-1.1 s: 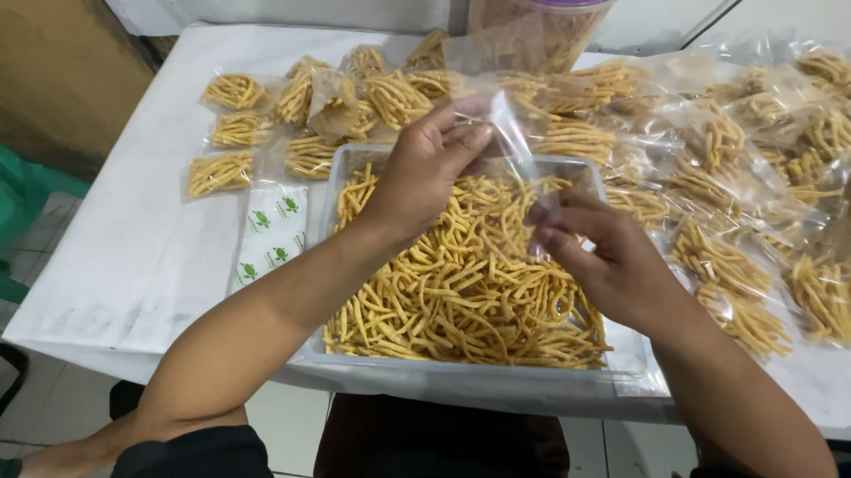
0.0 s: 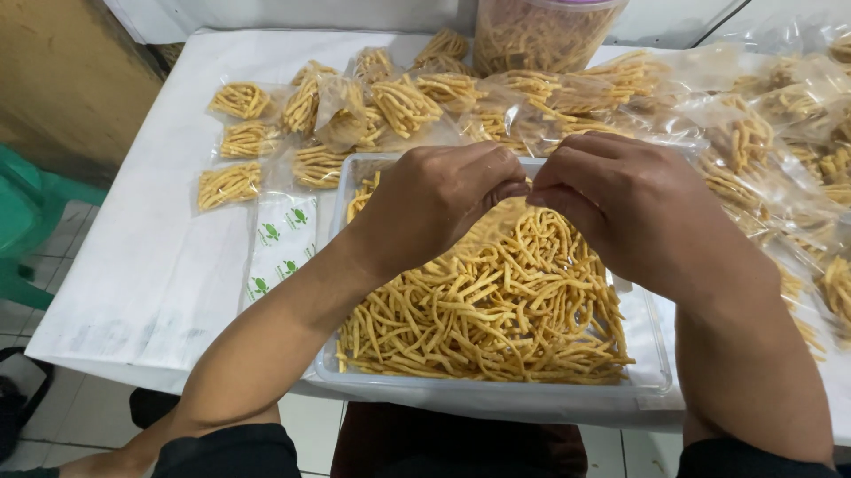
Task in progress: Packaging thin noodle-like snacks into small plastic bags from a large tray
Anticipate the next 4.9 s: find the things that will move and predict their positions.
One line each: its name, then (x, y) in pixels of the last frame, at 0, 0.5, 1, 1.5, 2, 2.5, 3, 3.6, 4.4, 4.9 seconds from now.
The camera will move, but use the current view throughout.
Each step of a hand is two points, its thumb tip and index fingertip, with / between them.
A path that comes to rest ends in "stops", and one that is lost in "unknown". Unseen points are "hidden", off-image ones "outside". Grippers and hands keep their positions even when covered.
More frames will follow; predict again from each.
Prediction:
small clear plastic bag: (497, 223) (506, 239) (525, 280) (458, 183) (448, 162) (451, 167) (448, 165) (440, 164) (434, 166) (431, 167)
left hand: (523, 188)/(512, 185) (524, 187)/(526, 190) (520, 245)/(489, 244) (440, 168)/(417, 163) (435, 168)/(412, 171) (438, 172)/(415, 175) (438, 172)/(417, 175) (435, 178)/(413, 172) (429, 177)/(409, 173) (425, 179)/(405, 172)
right hand: (535, 194)/(542, 196) (532, 207)/(549, 207) (546, 244)/(547, 252) (555, 273)/(553, 272) (543, 286)/(539, 278) (557, 244)/(541, 234) (484, 289)/(474, 282) (519, 267)/(507, 257) (491, 293)/(473, 290) (503, 289)/(476, 266)

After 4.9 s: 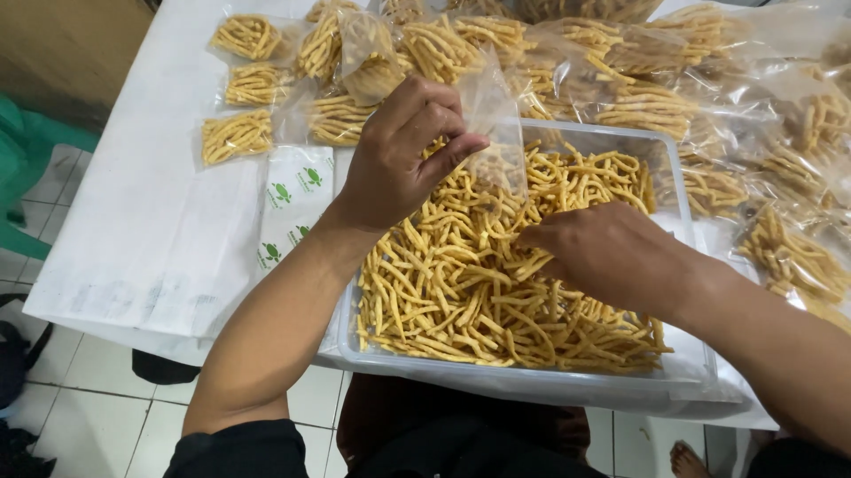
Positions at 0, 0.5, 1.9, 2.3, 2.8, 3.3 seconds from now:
small clear plastic bag: (492, 130) (484, 101) (463, 90) (460, 84) (445, 82) (429, 73)
handful of yellow snack sticks: hidden (514, 211) (445, 262) (420, 249) (446, 153) (406, 227)
left hand: (484, 144)/(460, 134) (461, 119)/(440, 119) (444, 114)/(428, 110) (437, 111)/(421, 109) (413, 100)/(400, 99) (405, 97)/(392, 100)
right hand: (545, 270)/(516, 243) (505, 234)/(524, 245) (444, 275)/(444, 271) (408, 262)/(441, 258) (429, 181)/(427, 195) (410, 242)/(425, 230)

